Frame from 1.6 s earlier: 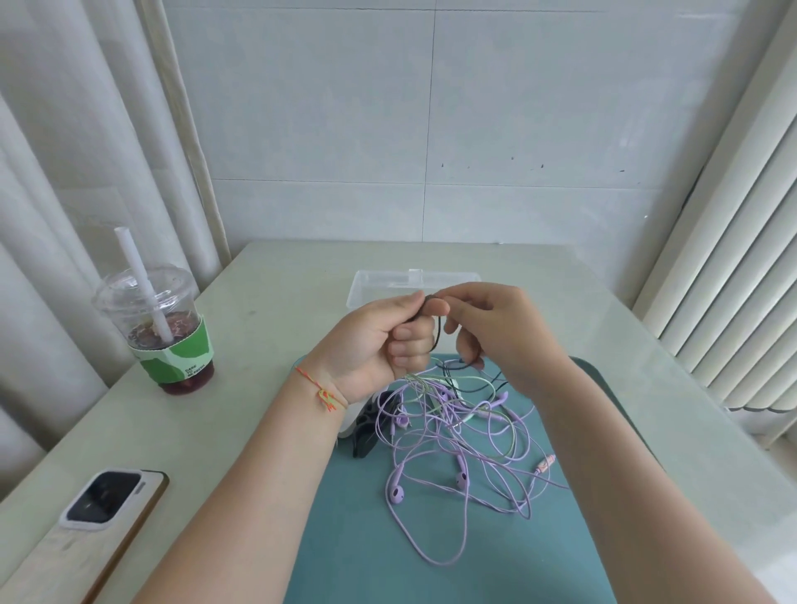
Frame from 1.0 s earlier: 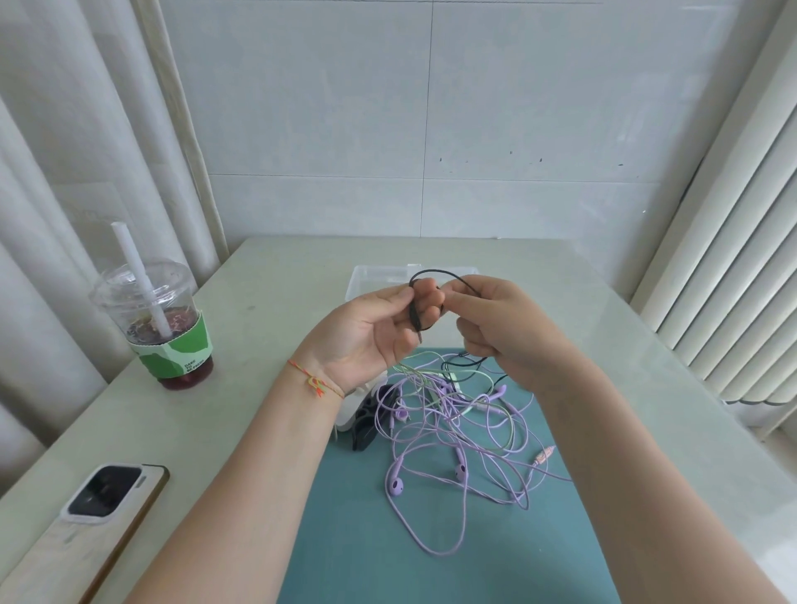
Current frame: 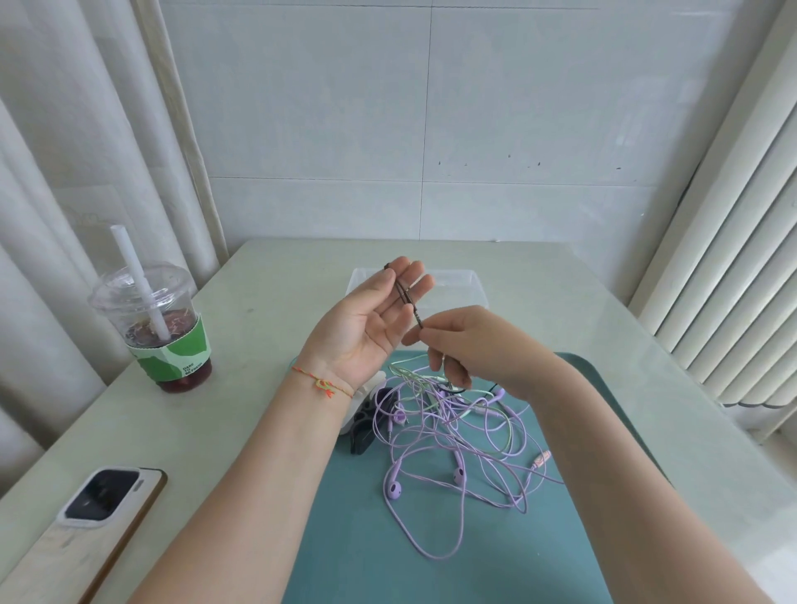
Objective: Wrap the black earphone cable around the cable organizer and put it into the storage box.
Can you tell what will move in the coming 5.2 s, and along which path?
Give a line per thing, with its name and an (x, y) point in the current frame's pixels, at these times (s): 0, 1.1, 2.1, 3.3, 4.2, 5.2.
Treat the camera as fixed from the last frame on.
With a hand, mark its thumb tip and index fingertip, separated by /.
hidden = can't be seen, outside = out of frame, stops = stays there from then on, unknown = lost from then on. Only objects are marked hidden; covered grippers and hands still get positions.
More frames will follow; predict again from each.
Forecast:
black earphones: (411, 305) (443, 312) (430, 329) (427, 318) (416, 305) (425, 309)
left hand: (394, 273)/(412, 261) (432, 301)/(449, 307) (429, 308)/(446, 335) (399, 300)/(398, 321) (365, 306)/(367, 319) (357, 321)/(364, 326)
right hand: (425, 332)/(406, 346) (450, 283)/(453, 293) (434, 313)/(443, 318) (490, 300)/(463, 287) (471, 290)/(464, 289) (489, 253)/(478, 273)

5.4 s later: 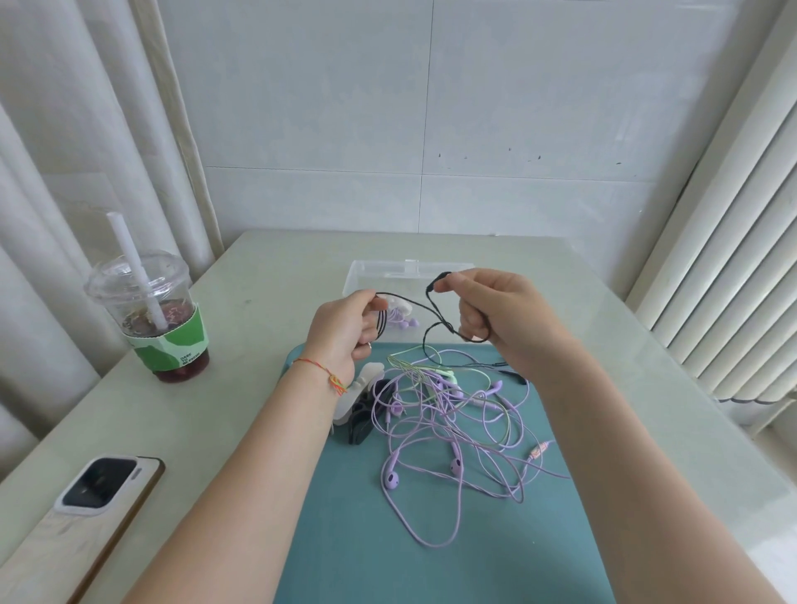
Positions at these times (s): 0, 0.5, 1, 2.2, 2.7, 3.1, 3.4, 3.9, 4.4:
black earphones: (426, 314) (410, 327) (411, 314) (418, 316) (418, 310) (413, 322) (421, 329) (400, 287) (406, 295)
left hand: (373, 297)/(384, 307) (347, 298)/(360, 308) (345, 276)/(364, 290) (319, 278)/(338, 287) (359, 291)/(365, 303) (371, 300)/(377, 311) (417, 300)/(419, 323) (389, 262)/(406, 256) (402, 276)/(419, 277)
right hand: (452, 279)/(436, 291) (440, 307)/(461, 361) (483, 337)/(496, 343) (480, 332)/(498, 248) (453, 283)/(445, 316) (491, 293)/(485, 274) (437, 307)/(425, 300) (424, 312)/(406, 322) (416, 333)/(409, 342)

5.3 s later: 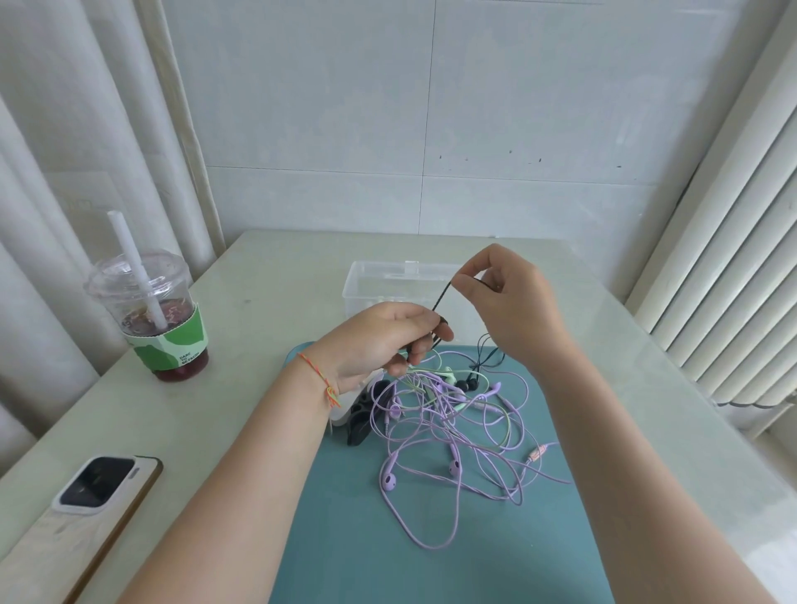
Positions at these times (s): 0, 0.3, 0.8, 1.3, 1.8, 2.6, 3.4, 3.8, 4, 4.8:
black earphones: (433, 323) (429, 312) (400, 291) (428, 329) (440, 324) (435, 327) (429, 311) (428, 306) (427, 306) (432, 312)
left hand: (434, 316)/(447, 341) (424, 293)/(455, 303) (396, 274)/(414, 269) (432, 306)/(450, 329) (437, 306)/(444, 326) (433, 311)/(439, 313) (424, 285)/(434, 295) (421, 287)/(439, 291) (418, 286)/(433, 288) (423, 292)/(439, 300)
right hand: (457, 275)/(464, 280) (456, 283)/(459, 292) (412, 329)/(405, 340) (456, 291)/(442, 288) (455, 295)/(433, 298) (444, 303)/(430, 300) (446, 294)/(430, 285) (449, 292)/(430, 283) (445, 295)/(427, 284) (449, 294)/(427, 294)

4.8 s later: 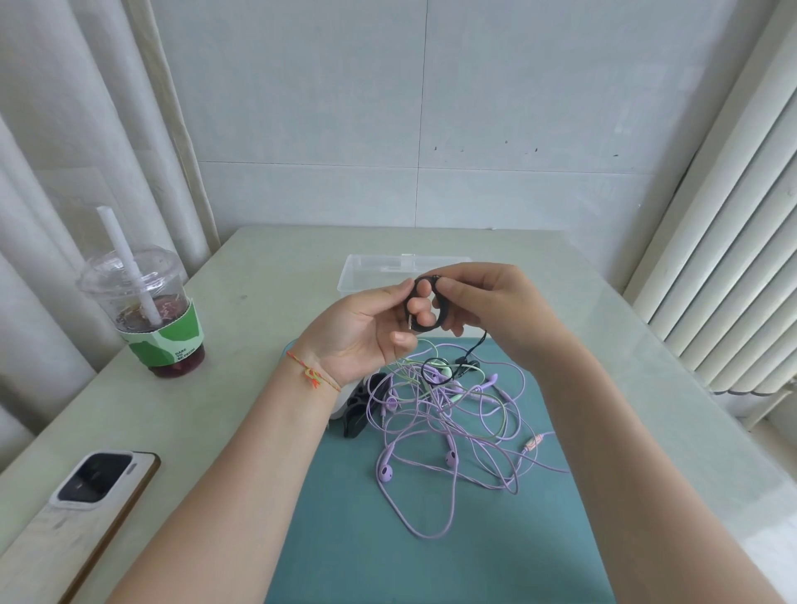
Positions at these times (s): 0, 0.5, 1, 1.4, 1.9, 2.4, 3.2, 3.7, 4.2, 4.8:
black earphones: (426, 304) (403, 281) (411, 301) (422, 315) (421, 290) (401, 278) (423, 307) (430, 327) (420, 312) (428, 306)
left hand: (417, 284)/(432, 291) (394, 258)/(407, 252) (426, 292)/(434, 303) (428, 288)/(447, 311) (405, 268)/(424, 276) (403, 262)/(414, 256) (422, 310)/(415, 327) (424, 301)/(432, 324) (412, 292)/(425, 300) (417, 286)/(423, 297)
right hand: (443, 285)/(421, 286) (426, 304)/(406, 312) (430, 298)/(429, 316) (432, 284)/(443, 293) (444, 291)/(420, 300) (421, 330)/(424, 352) (448, 315)/(430, 311) (436, 297)/(431, 304) (430, 293)/(423, 290) (431, 276)/(428, 286)

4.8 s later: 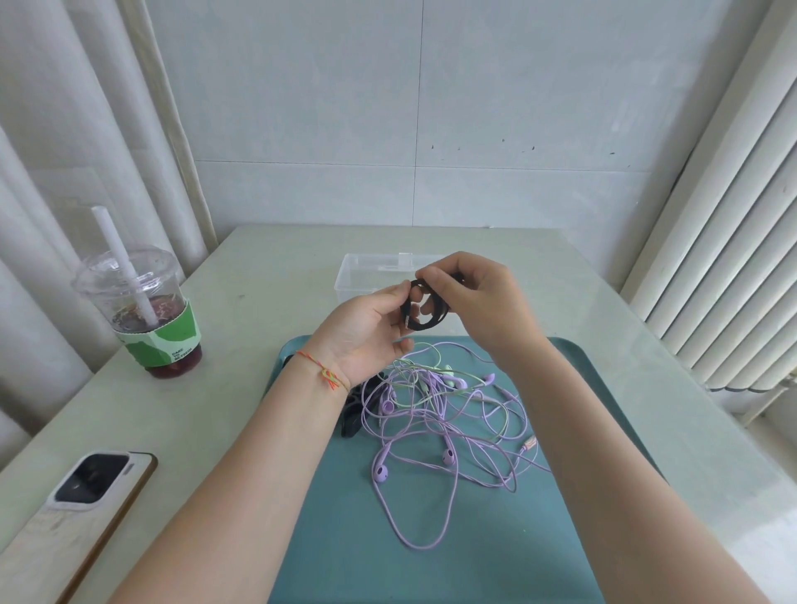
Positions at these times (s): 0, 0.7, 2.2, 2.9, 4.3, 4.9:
black earphones: (425, 305) (409, 319) (389, 323) (386, 328) (395, 309) (390, 297)
translucent white cable organizer: hidden (257, 397) (257, 397) (246, 385) (268, 310) (284, 305)
black cable organizer: (289, 369) (289, 369) (289, 369) (301, 402) (254, 422) (254, 422)
gray cable organizer: hidden hidden (338, 366) (334, 366) (318, 378) (318, 378)
left hand: (413, 285)/(419, 295) (364, 304)/(375, 319) (329, 348)/(332, 336) (300, 344)/(312, 343) (365, 288)/(374, 280) (372, 284)/(369, 294)
right hand: (428, 275)/(424, 285) (412, 305)/(409, 299) (391, 307)/(387, 304) (389, 313)/(385, 311) (396, 294)/(394, 288) (391, 281)/(386, 274)

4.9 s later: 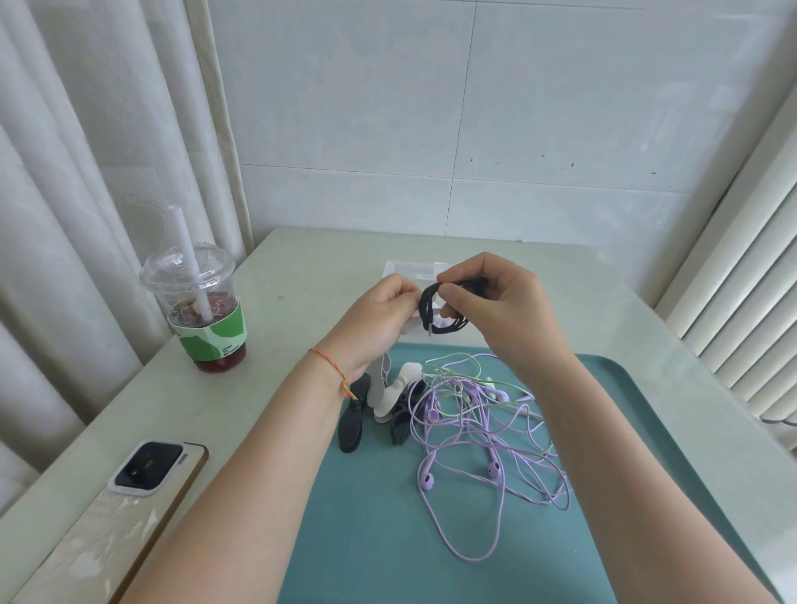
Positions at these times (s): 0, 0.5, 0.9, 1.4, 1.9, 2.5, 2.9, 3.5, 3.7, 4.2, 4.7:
black earphones: (446, 306) (438, 325) (443, 328) (440, 326) (430, 309) (442, 303) (439, 295) (431, 293) (430, 287) (434, 278) (431, 297)
translucent white cable organizer: (415, 311) (424, 309) (429, 302) (432, 312) (422, 300) (438, 296) (432, 290) (428, 285) (430, 278) (432, 269) (430, 286)
left hand: (424, 293)/(422, 302) (438, 282)/(430, 294) (456, 324)/(442, 294) (437, 297)/(434, 298) (412, 275)/(407, 289) (422, 278)/(418, 293) (416, 277)/(413, 289) (404, 277)/(415, 283) (405, 273)/(417, 276) (412, 272)/(429, 273) (409, 289)/(417, 290)
right hand: (447, 290)/(444, 283) (441, 305)/(438, 306) (441, 305)/(442, 304) (444, 306)/(438, 303) (433, 312)/(447, 288) (454, 313)/(448, 311) (452, 303)/(443, 295) (445, 305)/(436, 299) (439, 300)/(452, 294) (449, 283)/(441, 280) (445, 300)/(446, 283)

